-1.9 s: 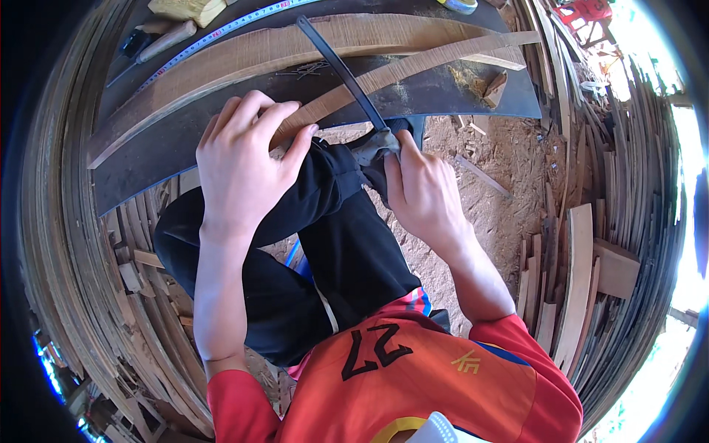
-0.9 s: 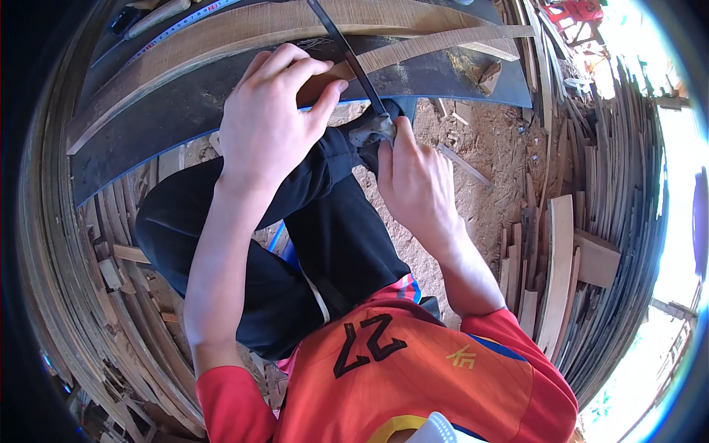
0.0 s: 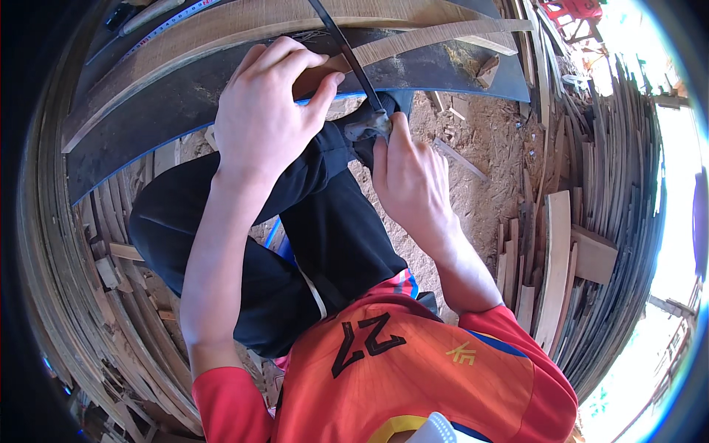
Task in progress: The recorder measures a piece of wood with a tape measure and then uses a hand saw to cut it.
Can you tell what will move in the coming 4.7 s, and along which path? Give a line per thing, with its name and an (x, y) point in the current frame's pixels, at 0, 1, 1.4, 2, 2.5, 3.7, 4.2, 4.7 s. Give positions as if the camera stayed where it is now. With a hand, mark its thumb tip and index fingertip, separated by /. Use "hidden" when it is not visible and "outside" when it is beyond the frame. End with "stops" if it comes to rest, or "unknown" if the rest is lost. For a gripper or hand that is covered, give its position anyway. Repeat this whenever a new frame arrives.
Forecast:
hacksaw blade with cloth-wrapped handle: (358, 70) (361, 73) (362, 75) (363, 79) (362, 78) (356, 68) (355, 66) (353, 85)

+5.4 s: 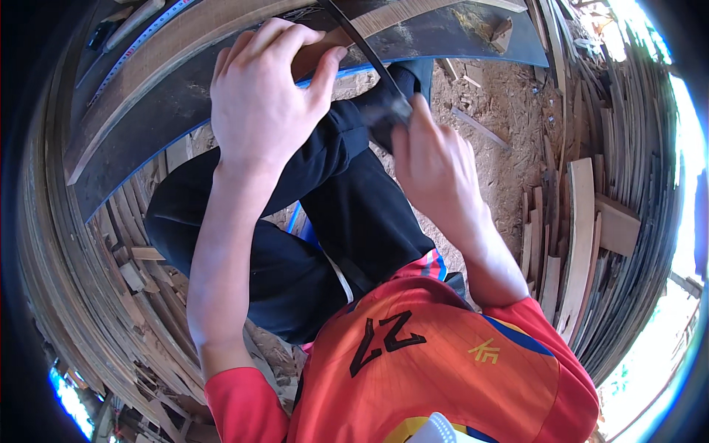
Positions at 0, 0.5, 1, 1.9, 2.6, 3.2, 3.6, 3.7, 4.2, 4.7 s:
hacksaw blade with cloth-wrapped handle: (373, 60) (359, 51) (367, 52) (399, 27) (350, 31) (356, 36) (328, 60) (354, 41) (349, 56) (388, 37)
thin curved wooden strip: (397, 12) (414, 6) outside outside outside outside outside outside (339, 2) (345, 9)
left hand: (331, 50)/(313, 40) (331, 50)/(312, 42) (329, 50)/(307, 41) (167, 25)/(152, 31) (231, 50)/(207, 38) (232, 95)/(207, 95) (233, 106)/(212, 103) (240, 102)/(217, 97) (260, 114)/(236, 96) (252, 116)/(230, 91)
right hand: (393, 126)/(413, 121) (382, 129)/(400, 112) (396, 121)/(413, 110) (427, 96)/(430, 78) (394, 106)/(392, 80) (406, 87)/(406, 81) (400, 107)/(397, 90) (403, 102)/(400, 86) (398, 124)/(409, 119) (424, 107)/(428, 87)

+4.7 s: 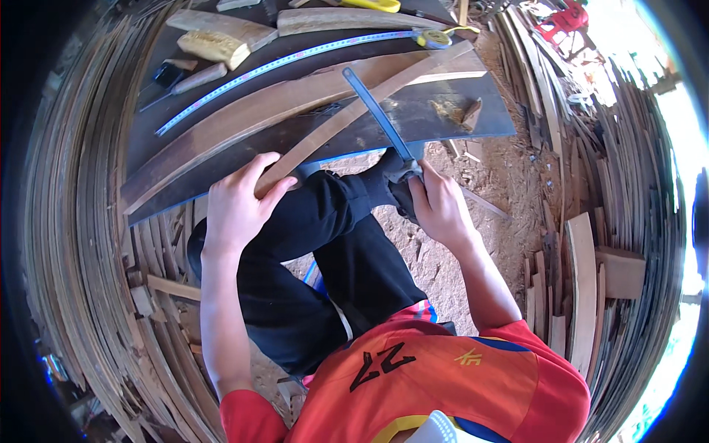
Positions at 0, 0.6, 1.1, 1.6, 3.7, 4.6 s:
hacksaw blade with cloth-wrapped handle: (387, 126) (396, 127) (412, 115) (411, 116) (375, 144) (387, 157)
thin curved wooden strip: (354, 109) (351, 115) (351, 115) (351, 116) (406, 103) (405, 104)
left hand: (289, 178)/(275, 157) (275, 186)/(259, 167) unknown
right hand: (412, 180)/(417, 164) (415, 174)/(420, 162) (426, 163)/(430, 153) (426, 164)/(430, 155) (397, 194)/(405, 186) (407, 209)/(420, 206)

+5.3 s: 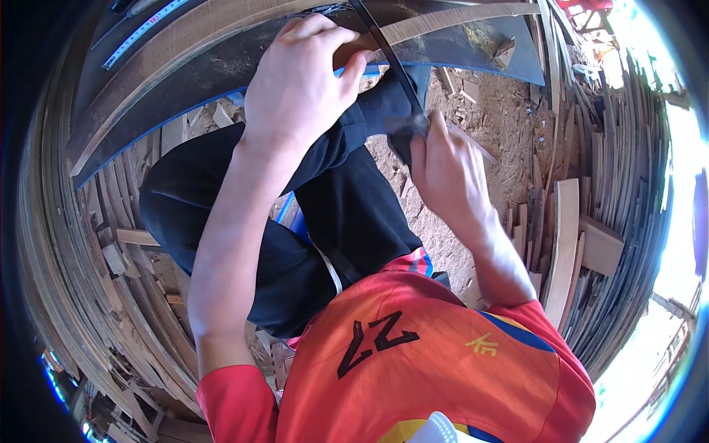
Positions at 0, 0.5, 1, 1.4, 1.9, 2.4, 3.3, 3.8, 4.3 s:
hacksaw blade with cloth-wrapped handle: (398, 70) (408, 83) (397, 56) (395, 60) (393, 54) (391, 56) (400, 83) (390, 59) (405, 84)
thin curved wooden strip: (434, 21) (434, 23) (439, 23) (443, 25) (437, 20) (430, 21) (435, 22) (419, 27) (420, 29)
right hand: (416, 139)/(432, 138) (418, 147)/(433, 142) (411, 123)/(427, 121) (404, 120)/(423, 121) (410, 121)/(428, 100) (409, 121)/(425, 104) (414, 148)/(429, 132) (407, 129)/(424, 115) (413, 150)/(429, 133)

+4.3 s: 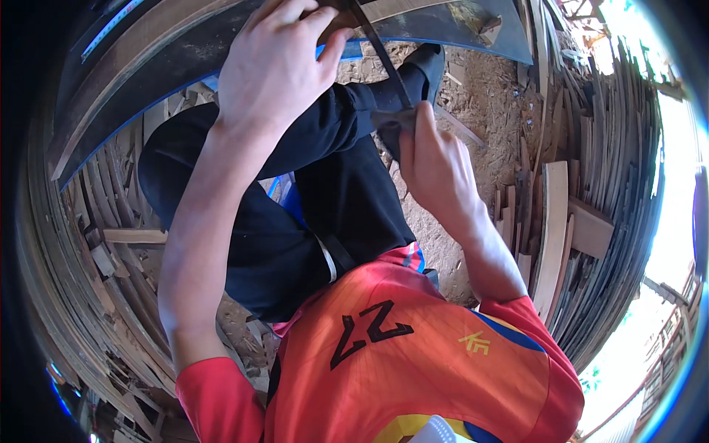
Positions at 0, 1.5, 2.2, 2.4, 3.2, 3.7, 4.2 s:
hacksaw blade with cloth-wrapped handle: (387, 62) (381, 41) (377, 36) (393, 65) (374, 37) (390, 52) (379, 37)
thin curved wooden strip: (401, 4) (428, 5) (390, 10) (395, 6) (333, 14) outside (428, 0)
right hand: (395, 129)/(412, 111) (396, 104)/(411, 92) (392, 104)/(410, 98) (401, 123)/(420, 119) (389, 100)/(406, 93) (404, 113)/(419, 106) (399, 108)/(414, 106)

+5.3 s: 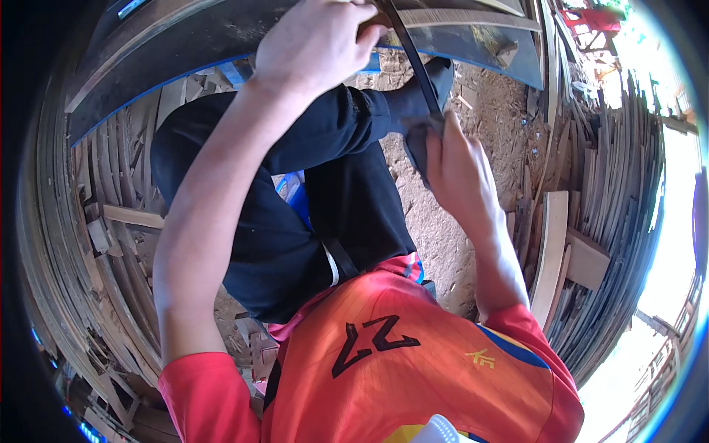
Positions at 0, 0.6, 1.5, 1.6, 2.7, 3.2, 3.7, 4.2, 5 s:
hacksaw blade with cloth-wrapped handle: (419, 69) (413, 57) (411, 55) (401, 45) (414, 73) (402, 40) (416, 64) (403, 39) (414, 66)
thin curved wooden strip: (454, 17) (457, 18) (432, 12) (425, 12) (432, 6) (417, 8) (437, 12) (403, 11) (440, 7)
right hand: (426, 127)/(438, 123) (421, 119)/(434, 110) (414, 110)/(432, 106) (410, 108)/(429, 104) (422, 128)/(438, 126) (419, 111)/(435, 108) (426, 120)/(441, 118) (412, 101)/(429, 98) (423, 123)/(437, 120)

